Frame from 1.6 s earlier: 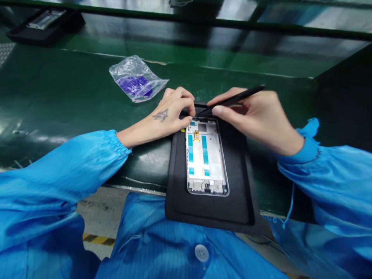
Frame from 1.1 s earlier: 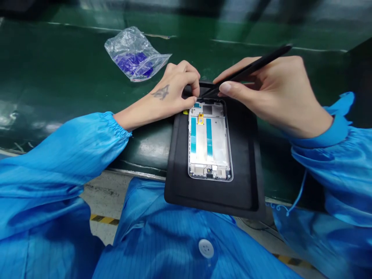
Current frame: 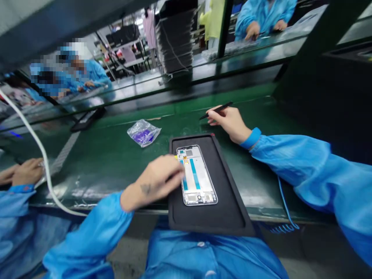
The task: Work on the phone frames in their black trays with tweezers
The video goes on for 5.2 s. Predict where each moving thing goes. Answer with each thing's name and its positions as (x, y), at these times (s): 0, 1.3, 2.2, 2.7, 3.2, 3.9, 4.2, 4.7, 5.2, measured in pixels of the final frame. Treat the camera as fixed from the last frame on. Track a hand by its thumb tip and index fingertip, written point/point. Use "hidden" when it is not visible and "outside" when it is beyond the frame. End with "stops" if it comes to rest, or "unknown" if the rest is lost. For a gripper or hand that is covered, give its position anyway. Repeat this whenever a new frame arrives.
black tweezers: (216, 110) (226, 177) (228, 144) (228, 140) (231, 141) (224, 144) stops
black tray with phone frame: (203, 182) (193, 108) (161, 98) stops
left hand: (183, 174)/(183, 175) (180, 123)/(180, 122) (251, 211)/(259, 227) unknown
right hand: (205, 111)/(207, 114) (218, 175)/(212, 167) (218, 147)/(213, 144) (216, 143)/(212, 138) (216, 143)/(210, 140) (214, 146)/(207, 143) (214, 145)/(208, 143) stops

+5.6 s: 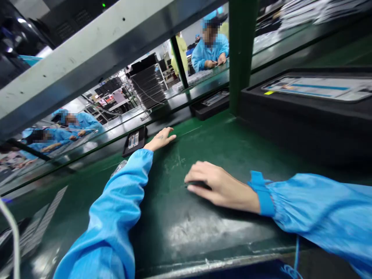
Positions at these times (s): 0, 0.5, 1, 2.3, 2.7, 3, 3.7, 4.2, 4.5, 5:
black tweezers: (198, 184) (213, 129) (211, 118) (164, 144) (154, 147) (156, 152) (154, 151) (152, 157) stops
black tray with phone frame: (212, 103) (212, 103) (198, 111) (172, 203) stops
left hand: (174, 136)/(174, 131) (190, 110)/(186, 111) (185, 113)/(183, 113) (127, 175)/(132, 174) (134, 172)/(138, 169) (132, 173)/(136, 172) (140, 171)/(143, 172) (142, 171)/(146, 176) stops
right hand: (190, 182)/(188, 183) (206, 126)/(205, 125) (205, 109)/(206, 110) (146, 134)/(141, 131) (148, 145)/(146, 147) (148, 149)/(149, 154) (145, 150)/(152, 156) (142, 163)/(147, 161) (142, 165)/(147, 164) (143, 165)/(148, 164)

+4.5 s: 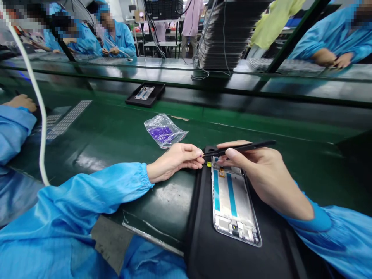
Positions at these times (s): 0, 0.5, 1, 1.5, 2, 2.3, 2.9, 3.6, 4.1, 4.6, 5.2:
black tweezers: (239, 149) (238, 148) (239, 149) (237, 148) (231, 146) (233, 146) (260, 149) (254, 155) (251, 164) (251, 158) (252, 154)
left hand: (207, 152)/(202, 156) (206, 153)/(203, 153) (207, 156)/(206, 153) (206, 156)/(206, 154) (205, 153)/(209, 153) (206, 154)/(209, 153) (207, 152)/(212, 147) (211, 158)/(217, 157) stops
right hand: (223, 148)/(218, 146) (223, 147)/(218, 147) (222, 150)/(217, 149) (219, 149)/(216, 149) (222, 143)/(215, 148) (221, 145)/(216, 148) (238, 150)/(234, 150) (237, 155)/(232, 155) (237, 163)/(230, 157) (236, 159)/(230, 154) (237, 156)/(232, 154)

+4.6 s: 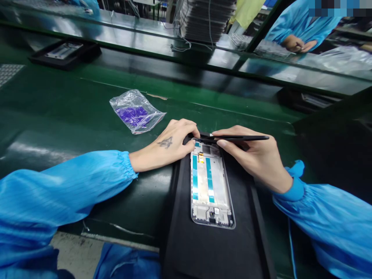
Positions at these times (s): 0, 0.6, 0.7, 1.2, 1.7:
black tweezers: (232, 138) (233, 133) (233, 132) (235, 130) (264, 138)
left hand: (191, 140)/(199, 139) (192, 140)/(200, 139) (192, 140)/(200, 139) (193, 140)/(200, 140) (185, 153)/(186, 135)
right hand: (217, 140)/(211, 135) (218, 137)/(214, 134) (218, 136)/(213, 134) (218, 133)/(214, 132) (246, 136)/(238, 131)

